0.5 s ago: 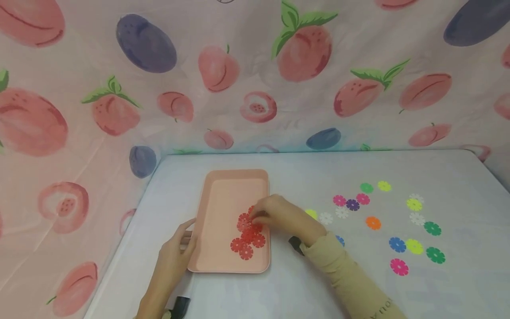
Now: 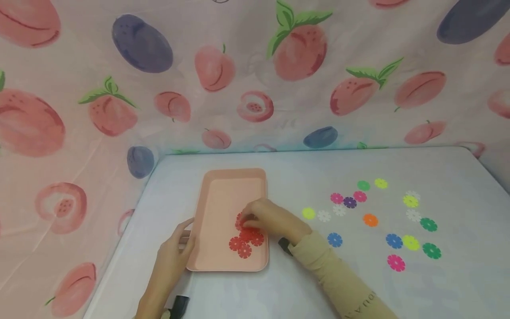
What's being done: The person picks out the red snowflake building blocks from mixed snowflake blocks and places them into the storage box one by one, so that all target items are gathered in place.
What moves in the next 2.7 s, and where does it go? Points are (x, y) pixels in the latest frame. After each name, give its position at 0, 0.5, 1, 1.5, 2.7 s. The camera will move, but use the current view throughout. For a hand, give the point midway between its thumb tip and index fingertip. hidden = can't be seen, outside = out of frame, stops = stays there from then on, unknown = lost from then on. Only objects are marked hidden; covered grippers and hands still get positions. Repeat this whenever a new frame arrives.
left hand: (197, 226) (197, 226) (197, 226) (197, 226) (203, 212)
right hand: (243, 227) (237, 230) (235, 228) (235, 229) (256, 215)

